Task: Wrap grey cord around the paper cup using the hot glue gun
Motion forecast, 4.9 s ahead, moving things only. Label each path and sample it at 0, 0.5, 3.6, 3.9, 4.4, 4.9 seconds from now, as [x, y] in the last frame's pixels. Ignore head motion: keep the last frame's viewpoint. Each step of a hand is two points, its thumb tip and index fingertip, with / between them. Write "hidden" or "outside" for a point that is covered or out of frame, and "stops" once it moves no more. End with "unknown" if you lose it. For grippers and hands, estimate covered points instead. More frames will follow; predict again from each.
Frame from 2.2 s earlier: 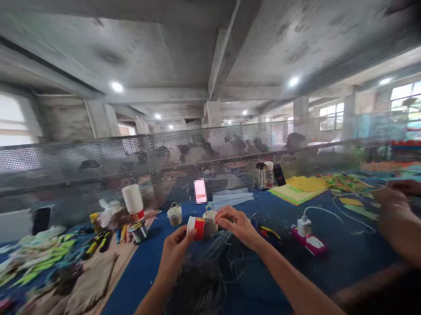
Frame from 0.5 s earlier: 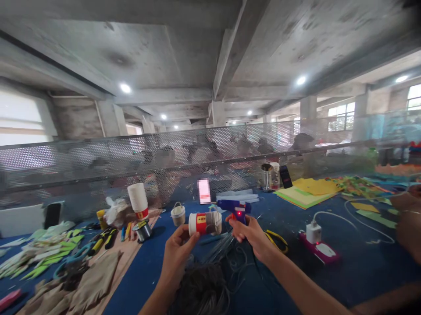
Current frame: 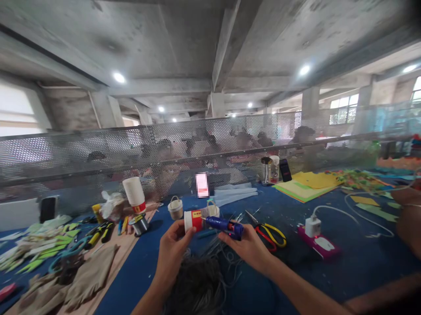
left hand: [183, 228]/[182, 224] [183, 227]/[182, 222] [185, 230]/[183, 225] [184, 231]/[184, 229] [184, 231]/[184, 230] [185, 233]/[183, 234]

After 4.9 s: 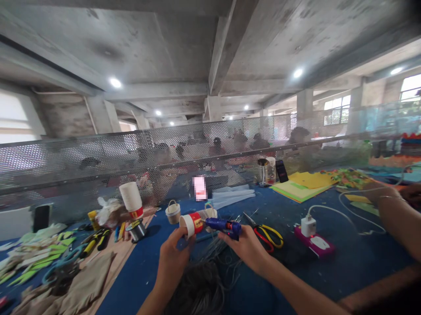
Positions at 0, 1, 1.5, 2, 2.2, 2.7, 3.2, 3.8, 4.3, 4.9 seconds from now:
blue hot glue gun: [224, 227] [227, 223] [226, 224] [225, 225] [224, 227] [226, 224] [228, 222] [225, 219] [252, 227] [256, 233]
left hand: [182, 237]/[180, 238] [181, 239]/[184, 241] [179, 237]/[178, 241] [180, 237]/[178, 239] [179, 236]/[177, 238] [181, 237]/[180, 239] [182, 240]/[186, 244] [184, 235]/[182, 233] [180, 231]/[179, 228] [179, 232]/[179, 228]
right hand: [209, 235]/[210, 236] [210, 231]/[209, 230] [210, 233]/[209, 234] [210, 233]/[209, 236] [209, 236]/[209, 237] [211, 232]/[210, 235] [211, 229]/[212, 231] [220, 233]/[214, 215] [251, 236]/[245, 225] [252, 238]/[250, 225]

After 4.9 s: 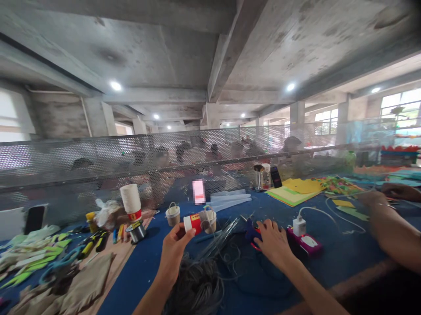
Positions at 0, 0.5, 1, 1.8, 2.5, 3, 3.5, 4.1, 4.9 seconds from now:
red and white paper cup: [195, 223] [196, 225] [202, 233] [207, 238] [207, 239] [208, 239] [208, 239] [207, 234] [202, 231]
left hand: [183, 229]/[182, 226] [184, 229]/[182, 226] [191, 235]/[189, 233] [196, 241]/[193, 240] [195, 243]/[190, 243] [194, 244]/[189, 246] [195, 245]/[190, 247] [191, 243]/[187, 245] [182, 230]/[186, 231]
right hand: [248, 238]/[246, 226] [199, 231]/[200, 233] [205, 215]/[203, 218] [206, 216]/[205, 220] [205, 219]/[204, 222] [204, 222]/[203, 224] [203, 225]/[203, 228] [208, 215]/[205, 217] [200, 240]/[202, 221]

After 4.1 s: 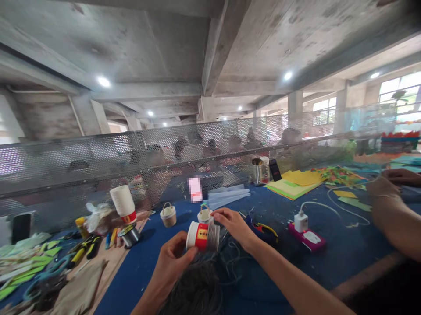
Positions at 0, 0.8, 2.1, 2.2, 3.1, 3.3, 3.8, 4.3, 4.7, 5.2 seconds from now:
red and white paper cup: [203, 237] [197, 234] [205, 246] stops
left hand: [185, 249]/[181, 250] [175, 234]/[180, 235] [185, 242]/[187, 246] [185, 241]/[186, 248] [186, 243]/[187, 249] [186, 243]/[186, 249] [184, 241]/[186, 246] [186, 244]/[186, 250] [184, 243]/[186, 249] [181, 243]/[183, 248]
right hand: [203, 216]/[200, 218] [194, 245]/[197, 224] [206, 217]/[207, 221] [206, 216]/[207, 220] [206, 215]/[207, 219] [205, 216]/[206, 221] [207, 214]/[207, 220] [205, 215]/[207, 221] [205, 218]/[205, 223] [201, 224]/[202, 229]

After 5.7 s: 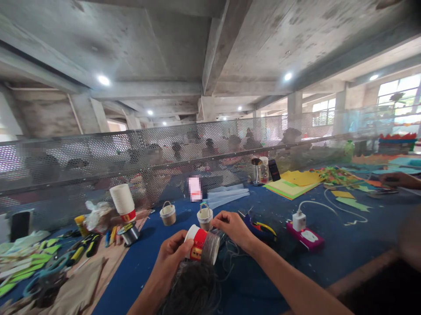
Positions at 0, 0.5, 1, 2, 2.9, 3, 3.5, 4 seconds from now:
red and white paper cup: [203, 245] [201, 245] [203, 246] [198, 235] [186, 227] [188, 229] [191, 232] [192, 230]
blue hot glue gun: [251, 225] [251, 225] [251, 225] [251, 225] [251, 225] [251, 225] [254, 236] [249, 207]
left hand: [181, 242]/[184, 246] [179, 241]/[182, 244] [181, 241]/[184, 245] [179, 234]/[184, 230] [170, 228]/[172, 222] [171, 230]/[173, 223] [172, 231]/[174, 228] [173, 231]/[175, 227]
right hand: [201, 222]/[201, 227] [202, 220]/[202, 225] [195, 232]/[197, 235] [204, 217]/[195, 216] [220, 234]/[215, 231] [239, 228]/[235, 224] [248, 239]/[245, 230] [232, 214]/[233, 212]

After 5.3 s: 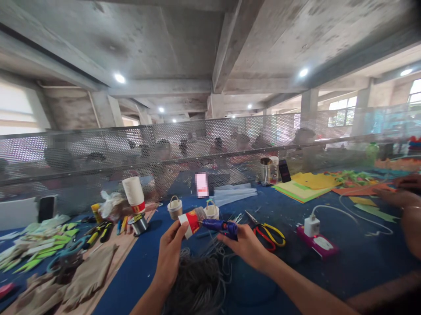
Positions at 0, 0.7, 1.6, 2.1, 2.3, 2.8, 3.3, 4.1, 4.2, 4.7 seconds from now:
blue hot glue gun: [222, 227] [223, 227] [223, 227] [223, 226] [224, 226] [224, 224] [227, 222] [229, 220] [229, 219] [226, 222]
left hand: [177, 224]/[180, 218] [178, 224]/[180, 218] [179, 224]/[182, 222] [180, 224]/[183, 221] [181, 225]/[183, 221] [183, 226]/[184, 221] [185, 229]/[185, 220] [188, 235]/[192, 230] [188, 234]/[192, 230] [184, 231]/[186, 227]
right hand: [208, 238]/[211, 240] [209, 237]/[212, 240] [209, 236]/[213, 239] [209, 236]/[213, 239] [209, 235]/[213, 238] [210, 233]/[213, 236] stops

